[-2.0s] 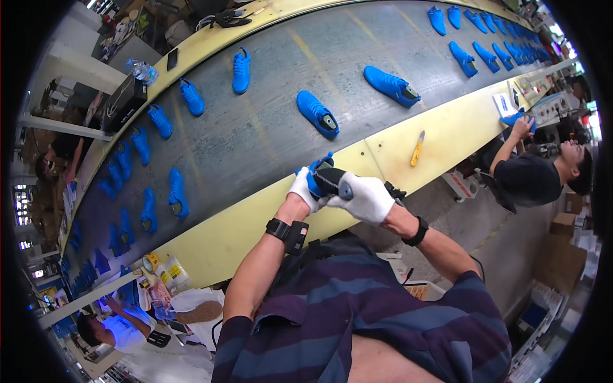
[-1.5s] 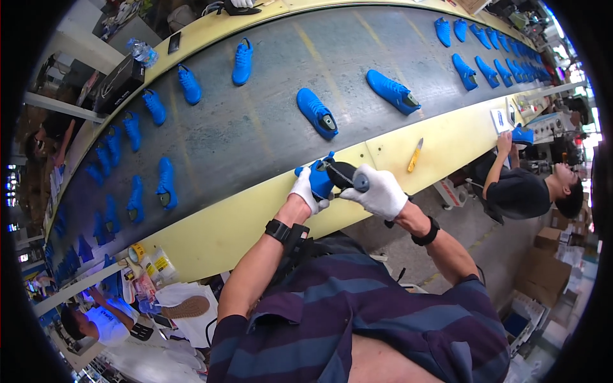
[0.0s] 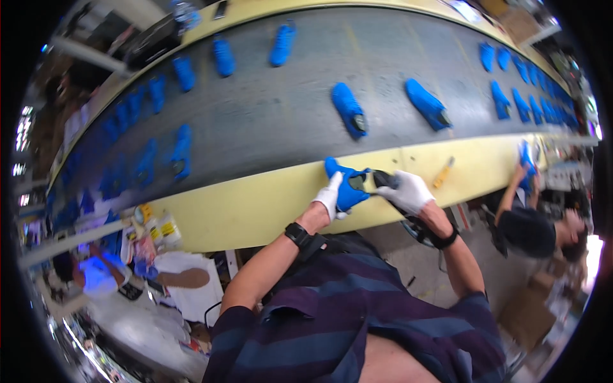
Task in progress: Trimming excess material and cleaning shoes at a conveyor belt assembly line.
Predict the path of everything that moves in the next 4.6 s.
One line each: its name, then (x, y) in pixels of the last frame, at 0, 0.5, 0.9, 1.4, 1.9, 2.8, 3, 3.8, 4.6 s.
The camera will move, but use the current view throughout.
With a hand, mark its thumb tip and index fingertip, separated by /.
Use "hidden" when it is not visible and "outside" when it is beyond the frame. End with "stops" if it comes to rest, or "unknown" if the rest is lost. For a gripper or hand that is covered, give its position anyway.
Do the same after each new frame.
blue sneaker: (346, 186) (244, 129) (228, 126) stops
blue sneaker: (350, 109) (350, 109) (363, 117) (335, 144) (339, 171) (343, 163) (345, 162) (333, 173) (338, 189)
small black handheld iron: (391, 183) (409, 177) (413, 182) stops
left hand: (335, 170)/(346, 188) (236, 138)/(261, 138) (236, 163)/(255, 155) (324, 174)/(311, 155) (329, 199)/(321, 175) (327, 189)/(316, 180) (327, 189)/(319, 180) (310, 182)/(310, 175) (342, 183)/(342, 177)
right hand: (379, 190)/(392, 188) (405, 165)/(416, 163) (360, 126)/(367, 111) (331, 154)/(336, 148) (337, 195)/(341, 185) (323, 180)/(326, 177) (323, 182)/(326, 179) (343, 194)/(342, 189) (381, 190)/(376, 186)

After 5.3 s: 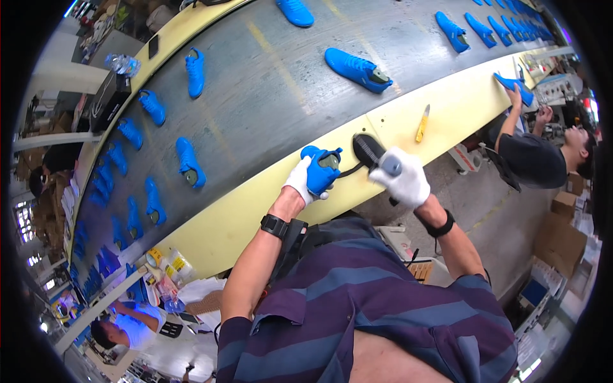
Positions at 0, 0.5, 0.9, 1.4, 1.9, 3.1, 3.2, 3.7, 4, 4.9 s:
blue sneaker: (321, 169) (324, 166) (328, 164) (376, 156) (383, 162) (376, 163) stops
small black handheld iron: (379, 161) (371, 157) (387, 157) (417, 186) (413, 194) (408, 196) (402, 190) (406, 178) (419, 187) (405, 188)
left hand: (309, 153)/(329, 157) (321, 148)/(336, 153) (320, 154)/(331, 161) (380, 157)/(367, 154) (368, 146)/(377, 128) (365, 138)/(366, 136) stops
right hand: (368, 174)/(381, 163) (355, 173)/(373, 167) (374, 165)/(389, 163) (412, 187)/(419, 191) (406, 195)/(413, 198) (409, 184)/(410, 195) (400, 179)/(402, 191) (408, 159)/(407, 173) (414, 176)/(417, 187) (403, 176)/(403, 188)

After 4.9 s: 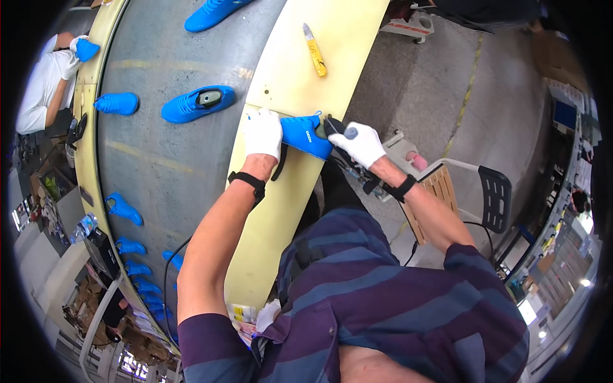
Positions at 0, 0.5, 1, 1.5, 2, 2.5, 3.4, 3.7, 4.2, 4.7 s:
small black handheld iron: (347, 142) (346, 142) (343, 139) (344, 139) (345, 136) (346, 147) (345, 138) (342, 138) (356, 125) (345, 139)
right hand: (331, 137)/(345, 144) (330, 128)/(344, 136) (325, 124)/(341, 132) (327, 125)/(344, 133) (329, 116)/(344, 124) (331, 135)/(345, 141) (327, 143)/(346, 142) (324, 144)/(343, 141) (339, 117)/(354, 125) (331, 132)/(347, 138)

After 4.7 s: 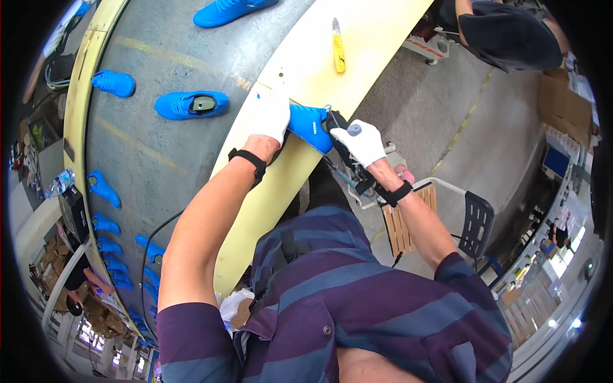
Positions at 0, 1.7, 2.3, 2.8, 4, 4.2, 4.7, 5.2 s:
blue sneaker: (307, 125) (316, 115) (315, 108) (317, 107) (243, 196) (231, 200) (211, 199) (228, 183)
small black handheld iron: (348, 142) (353, 127) (341, 61) (338, 57) stops
left hand: (280, 108)/(280, 103) (289, 96)/(289, 93) (308, 125)/(295, 107) (320, 98)/(314, 114) (214, 183)/(263, 182) (204, 195)/(250, 173) (202, 201)/(222, 176) (219, 185)/(249, 166)
right hand: (335, 132)/(350, 141) (339, 129)/(356, 131) (309, 55)/(323, 49) (355, 124)/(351, 118) (262, 188)/(263, 189) (277, 192)/(272, 188) (260, 208)/(263, 189) (283, 163)/(283, 164)

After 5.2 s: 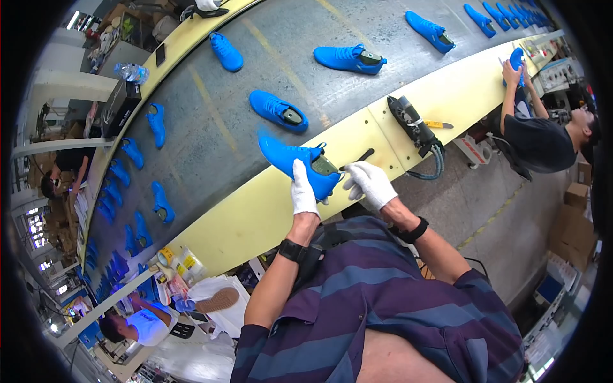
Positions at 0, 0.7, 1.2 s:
blue sneaker: (300, 165) (315, 177) (321, 177)
small black handheld iron: (412, 124) (408, 118) (358, 175)
left hand: (297, 160)/(319, 164) (297, 192)/(282, 170) (296, 181)/(294, 179)
right hand: (353, 169)/(348, 172) (398, 114)/(407, 109) (340, 162)/(352, 165)

